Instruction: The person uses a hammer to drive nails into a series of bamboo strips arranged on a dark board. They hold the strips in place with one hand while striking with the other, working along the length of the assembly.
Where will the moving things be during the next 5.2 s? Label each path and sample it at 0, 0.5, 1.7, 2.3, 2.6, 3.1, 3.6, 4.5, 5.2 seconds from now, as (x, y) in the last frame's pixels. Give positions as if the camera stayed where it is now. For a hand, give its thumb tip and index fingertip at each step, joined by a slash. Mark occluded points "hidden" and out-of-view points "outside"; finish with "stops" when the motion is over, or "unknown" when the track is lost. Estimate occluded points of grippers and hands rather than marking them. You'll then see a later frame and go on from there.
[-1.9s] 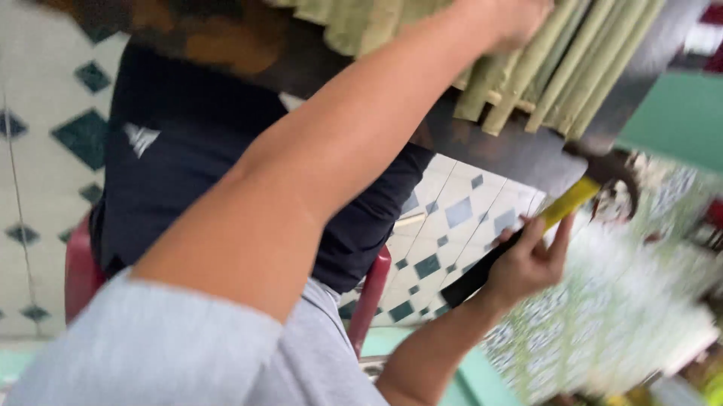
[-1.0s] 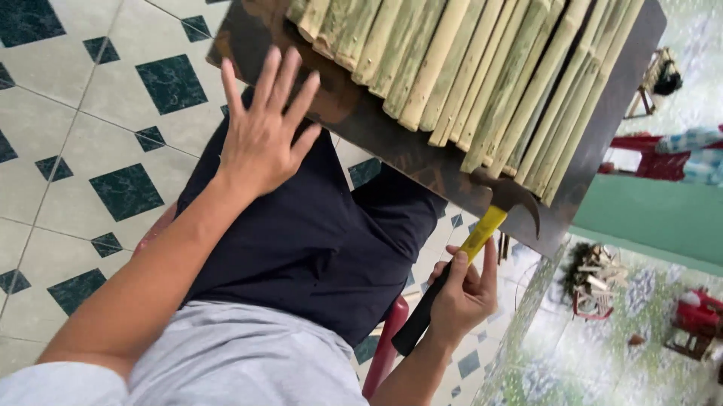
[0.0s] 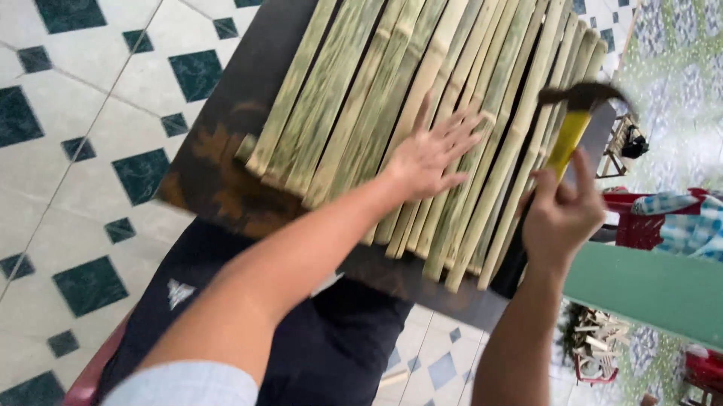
claw hammer with yellow and black handle: (557, 161) (559, 18) outside outside outside outside outside outside (473, 278)
left hand: (472, 183)/(480, 133) (467, 174)/(479, 130) (464, 175)/(477, 135) (466, 176)/(480, 133) (468, 179)/(482, 136) (467, 176)/(483, 132) (469, 177)/(482, 131) (466, 173)/(480, 129) (434, 202)/(452, 173)
right hand: (548, 170)/(574, 143) (556, 14)/outside outside outside outside outside outside outside (463, 286)/(487, 268)

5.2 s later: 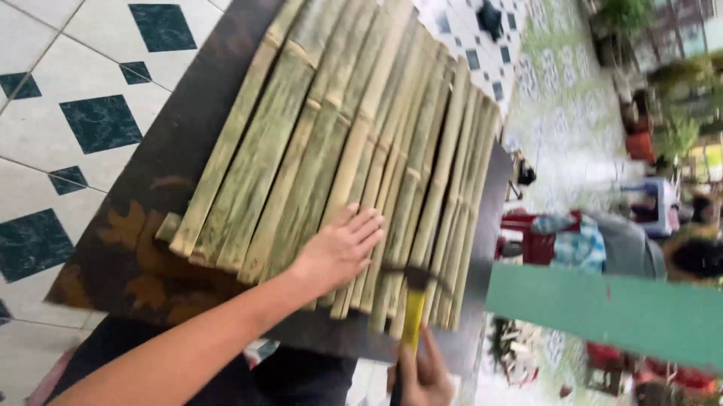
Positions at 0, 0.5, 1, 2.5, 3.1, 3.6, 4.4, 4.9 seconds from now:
claw hammer with yellow and black handle: (411, 334) outside outside outside outside outside outside outside
left hand: (370, 261)/(384, 232) (279, 394)/(293, 340) outside outside outside (361, 274)/(364, 222) (398, 253)/(413, 227) (389, 255)/(410, 229)
right hand: (403, 344)/(422, 321) outside outside outside/(348, 386) outside outside outside outside

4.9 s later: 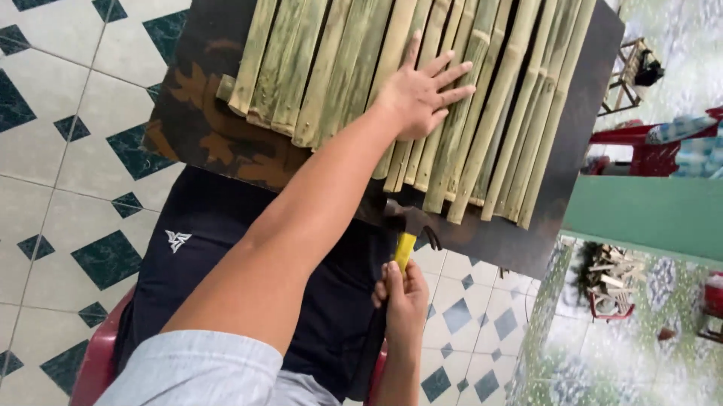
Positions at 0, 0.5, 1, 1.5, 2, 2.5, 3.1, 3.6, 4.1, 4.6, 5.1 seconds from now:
claw hammer with yellow and black handle: (399, 266) (390, 269) (410, 264) (337, 290) (337, 330) (357, 333) (370, 335) (451, 300) (454, 258) (463, 253) (454, 240)
right hand: (391, 266)/(389, 276) (381, 274)/(374, 265) (400, 268)/(396, 262) (325, 292)/(327, 281) (327, 340)/(336, 335) (344, 334)/(350, 328) (357, 332)/(362, 338) (437, 307)/(440, 297) (444, 263)/(469, 245) (450, 258)/(481, 241) (442, 252)/(477, 232)

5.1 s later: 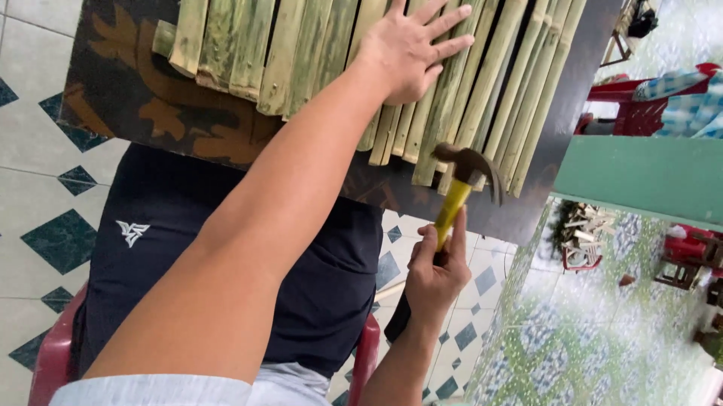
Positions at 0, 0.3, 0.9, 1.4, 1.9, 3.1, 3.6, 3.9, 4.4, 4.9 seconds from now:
claw hammer with yellow and black handle: (445, 221) (439, 219) (430, 223) (445, 222) (444, 217) (431, 213) (423, 206) (423, 210) (425, 205) (428, 207)
right hand: (432, 235)/(470, 212) (427, 234)/(464, 210) (415, 231)/(450, 204) (430, 230)/(464, 206) (429, 232)/(465, 206) (417, 228)/(451, 199) (412, 224)/(443, 195) (411, 227)/(443, 198) stops

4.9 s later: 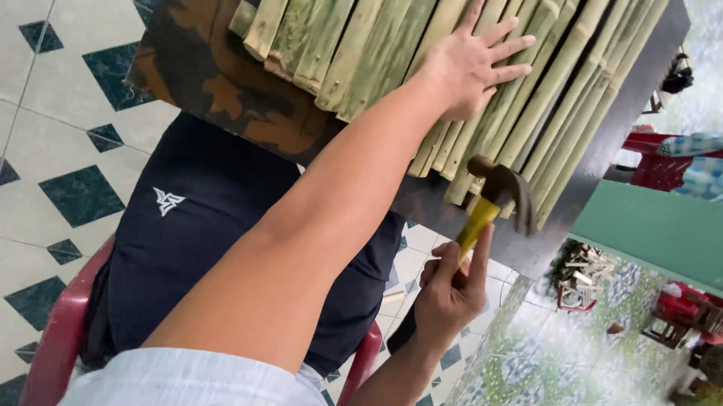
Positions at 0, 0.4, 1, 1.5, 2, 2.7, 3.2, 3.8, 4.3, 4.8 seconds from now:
claw hammer with yellow and black handle: (468, 236) (459, 235) (464, 241) (472, 246) (485, 253) (487, 253) (381, 309) (365, 316) (384, 322) (384, 322)
left hand: (493, 96)/(529, 70) (495, 95)/(530, 71) (494, 93)/(531, 68) (494, 94)/(529, 68) (495, 96)/(533, 70) (494, 92)/(531, 65) (495, 93)/(533, 68) (501, 90)/(532, 68) (489, 106)/(478, 105) (504, 99)/(536, 79)
right hand: (450, 251)/(490, 231) (447, 247)/(485, 225) (453, 254)/(490, 234) (458, 254)/(496, 236) (474, 259)/(510, 242) (476, 261)/(510, 245) (383, 313)/(369, 315) (365, 338)/(377, 316) outside unknown

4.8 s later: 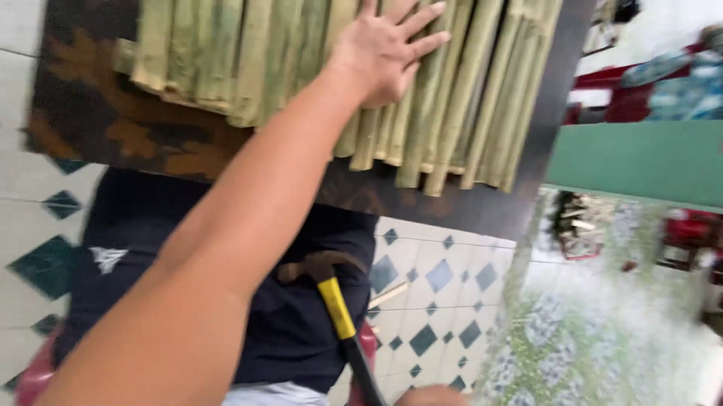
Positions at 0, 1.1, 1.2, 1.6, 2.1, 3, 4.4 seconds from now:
claw hammer with yellow and black handle: (341, 320) (507, 227) (522, 219) outside outside outside outside
left hand: (423, 54)/(452, 24) (513, 71)/(529, 39) (503, 74)/(517, 43) (493, 68)/(511, 37) (489, 63)/(508, 35) (486, 62)/(513, 24) (489, 68)/(513, 32)

